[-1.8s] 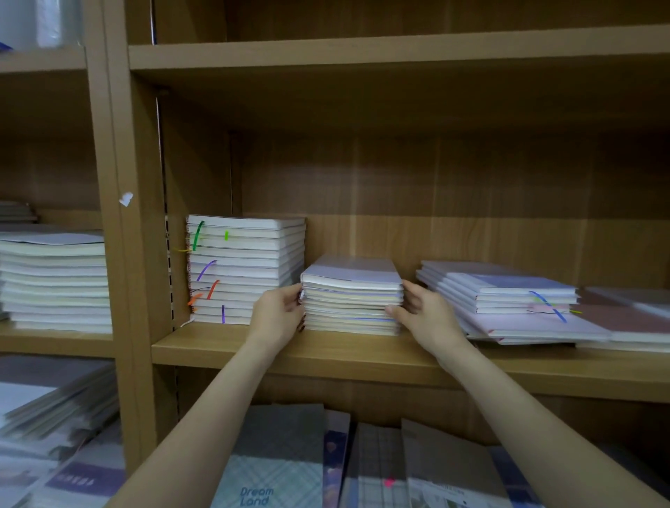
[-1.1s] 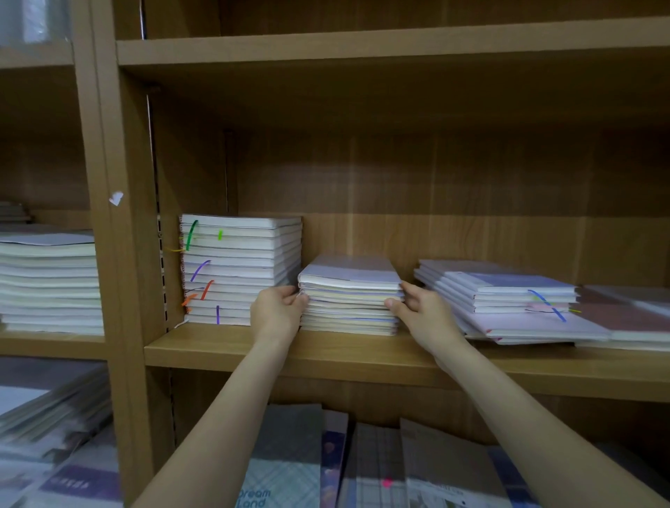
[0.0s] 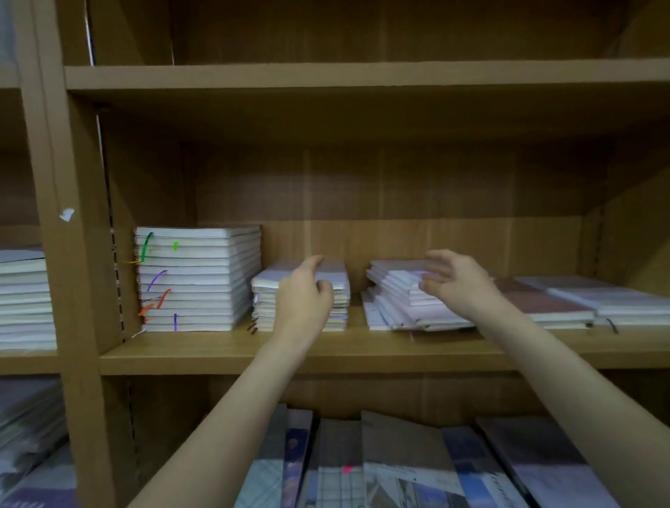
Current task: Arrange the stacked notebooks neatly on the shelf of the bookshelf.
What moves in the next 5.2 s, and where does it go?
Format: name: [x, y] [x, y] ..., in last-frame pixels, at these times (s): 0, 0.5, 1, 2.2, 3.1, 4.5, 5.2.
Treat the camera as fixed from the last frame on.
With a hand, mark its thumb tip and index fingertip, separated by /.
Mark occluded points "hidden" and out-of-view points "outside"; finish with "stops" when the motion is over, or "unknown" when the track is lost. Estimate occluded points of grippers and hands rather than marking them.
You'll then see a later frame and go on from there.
stack of purple-covered notebooks with blue and pink ribbons: [411, 295] [439, 292] [418, 293] stops
left hand: [319, 274]/[317, 245] [412, 330]/[378, 285] [387, 318]/[361, 284] [370, 322]/[375, 303] [381, 322]/[383, 304] [375, 312]/[362, 281] [375, 308]/[361, 262]
right hand: [417, 283]/[421, 251] [457, 329]/[457, 271] [418, 316]/[435, 269] [425, 312]/[454, 275] [427, 319]/[443, 282] [431, 312]/[452, 265] [445, 282]/[440, 264]

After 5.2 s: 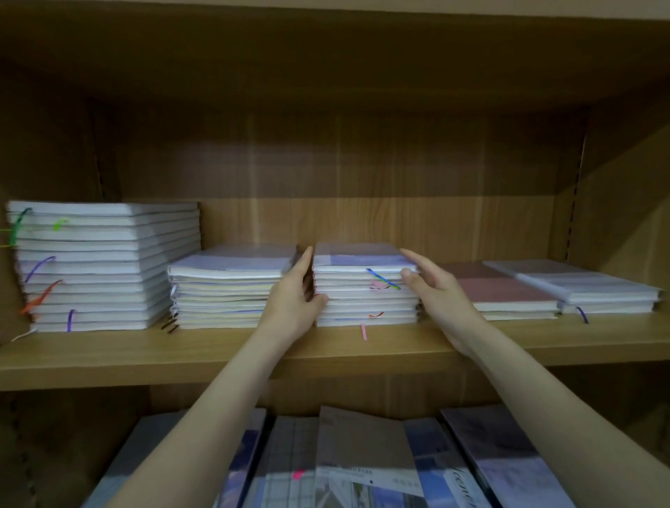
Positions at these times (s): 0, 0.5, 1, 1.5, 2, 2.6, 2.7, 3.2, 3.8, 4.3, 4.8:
left hand: [323, 298]/[308, 245] [316, 268]/[312, 252] [316, 319]/[325, 285] [314, 319]/[321, 292] [322, 305]/[321, 271] [322, 302]/[330, 286] [322, 302]/[329, 283] [326, 300]/[324, 284] [324, 287]/[332, 294] [304, 306]/[326, 294] [313, 303]/[326, 296]
right hand: [402, 267]/[398, 247] [402, 268]/[397, 266] [385, 305]/[399, 272] [387, 315]/[401, 282] [387, 303]/[393, 283] [393, 305]/[398, 276] [393, 304]/[400, 270] [386, 301]/[394, 284] [393, 290]/[396, 290] [392, 287]/[398, 297] [391, 285]/[399, 284]

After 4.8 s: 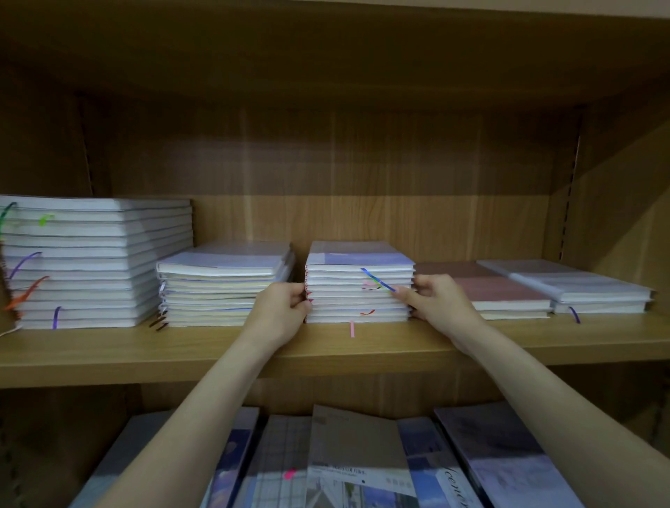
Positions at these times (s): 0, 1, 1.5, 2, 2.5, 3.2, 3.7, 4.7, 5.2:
left hand: [305, 301]/[318, 294] [300, 319]/[314, 314] [303, 314]/[317, 298] [300, 316]/[312, 309] [293, 319]/[320, 282] [309, 317]/[316, 302] [302, 305]/[307, 270] [292, 283]/[300, 252] [302, 266]/[301, 257]
right hand: [383, 284]/[392, 283] [382, 317]/[397, 289] [389, 313]/[393, 291] [392, 321]/[392, 297] [388, 315]/[384, 287] [388, 319]/[383, 288] [393, 304]/[403, 252] [397, 272]/[396, 249] [399, 265]/[399, 249]

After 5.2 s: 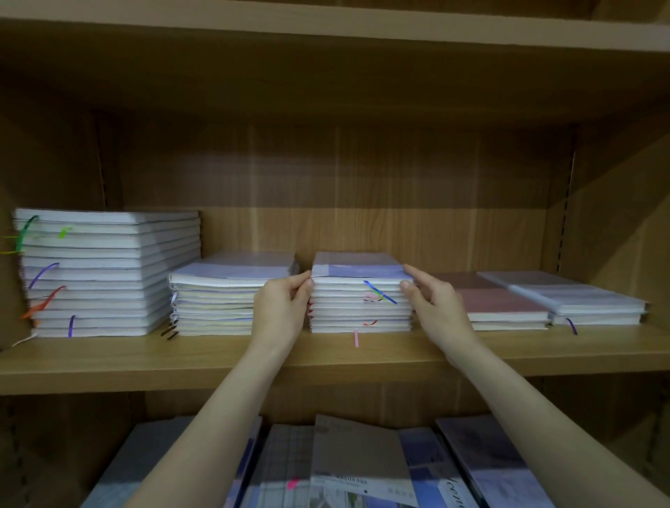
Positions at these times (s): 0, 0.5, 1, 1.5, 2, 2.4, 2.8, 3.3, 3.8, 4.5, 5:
pair of reddish-brown notebooks: [488, 300] [488, 300] [488, 300] [488, 300] [488, 300] [491, 301] [473, 301] [469, 307] stops
short stack of pale notebooks with purple ribbon: [563, 296] [563, 296] [563, 296] [563, 296] [563, 296] [563, 296] [563, 296] [563, 296] [558, 295] [520, 288] [520, 288]
left hand: [308, 277]/[307, 268] [309, 331]/[314, 316] [311, 312]/[311, 308] [310, 313]/[309, 314] [367, 296]/[374, 279] [448, 324]/[441, 306] [427, 321]/[424, 309] [509, 289]/[513, 269] [562, 307]/[541, 300] [317, 337]/[328, 324] [310, 326]/[305, 296]
right hand: [402, 277]/[401, 261] [397, 319]/[402, 299] [398, 314]/[406, 306] [400, 325]/[403, 312] [491, 298]/[495, 267] [541, 321]/[536, 300] [519, 320]/[519, 297] [603, 306]/[599, 283] [608, 306]/[605, 296] [401, 308]/[404, 264] [391, 297]/[399, 266]

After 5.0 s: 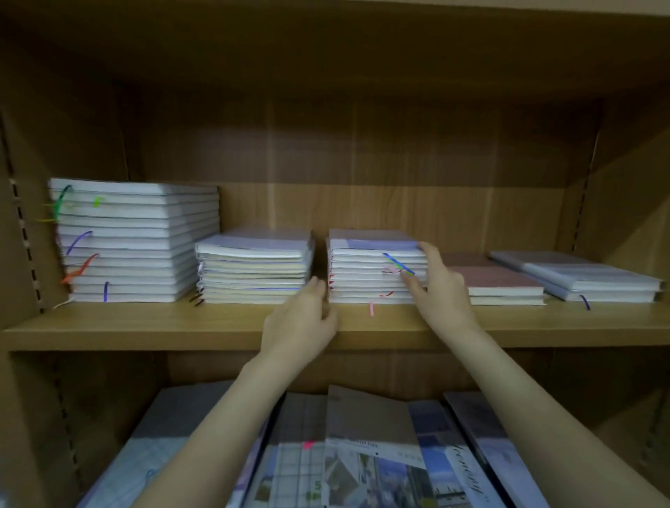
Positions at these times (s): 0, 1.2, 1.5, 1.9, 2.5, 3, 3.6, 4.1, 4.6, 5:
stack of thin lavender notebooks with cream pages: [254, 266] [254, 266] [279, 264] [275, 265] [272, 266] [270, 267] stops
notebook stack with plaid Dream Land cover: [162, 440] [162, 440] [162, 440] [162, 440] [162, 440] [162, 440] [162, 440] [162, 440] [163, 456] [192, 452]
left hand: [330, 295]/[324, 268] [153, 301]/[165, 270] [190, 297]/[198, 278] [197, 297]/[209, 288] [196, 293]/[202, 246] [198, 276]/[214, 245] [160, 288]/[179, 271] outside/[115, 474] outside/[109, 481] [140, 490]/[122, 470]
right hand: [408, 270]/[416, 241] [299, 296]/[299, 260] [313, 289]/[310, 284] [307, 292]/[303, 284] [302, 289]/[313, 234] [297, 279]/[310, 238] [292, 278]/[296, 261] [204, 493]/[214, 453] [201, 464]/[227, 437] [226, 461]/[244, 431]

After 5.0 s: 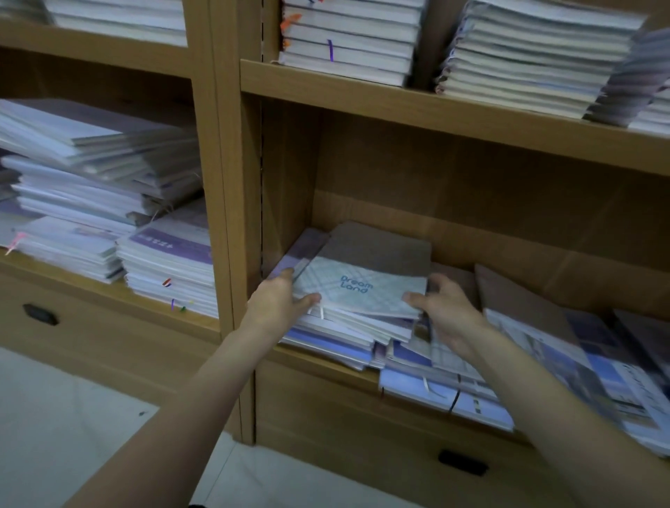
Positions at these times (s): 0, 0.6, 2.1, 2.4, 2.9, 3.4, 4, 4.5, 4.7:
notebook stack with plaid Dream Land cover: [364, 274] [350, 281] [323, 277] stops
left hand: [319, 290]/[297, 271] [292, 312]/[281, 267] [250, 335]/[248, 288] [262, 358]/[263, 302] [283, 363]/[276, 298] [282, 358]/[271, 303] [300, 363]/[286, 301] [287, 393]/[271, 327] [292, 379]/[275, 317]
right hand: [400, 293]/[412, 273] [375, 337]/[394, 286] [371, 341]/[356, 282] [342, 343]/[359, 278] [348, 329]/[364, 273] [355, 325]/[366, 273] [358, 330]/[375, 268] [336, 354]/[355, 282] [342, 341]/[357, 281]

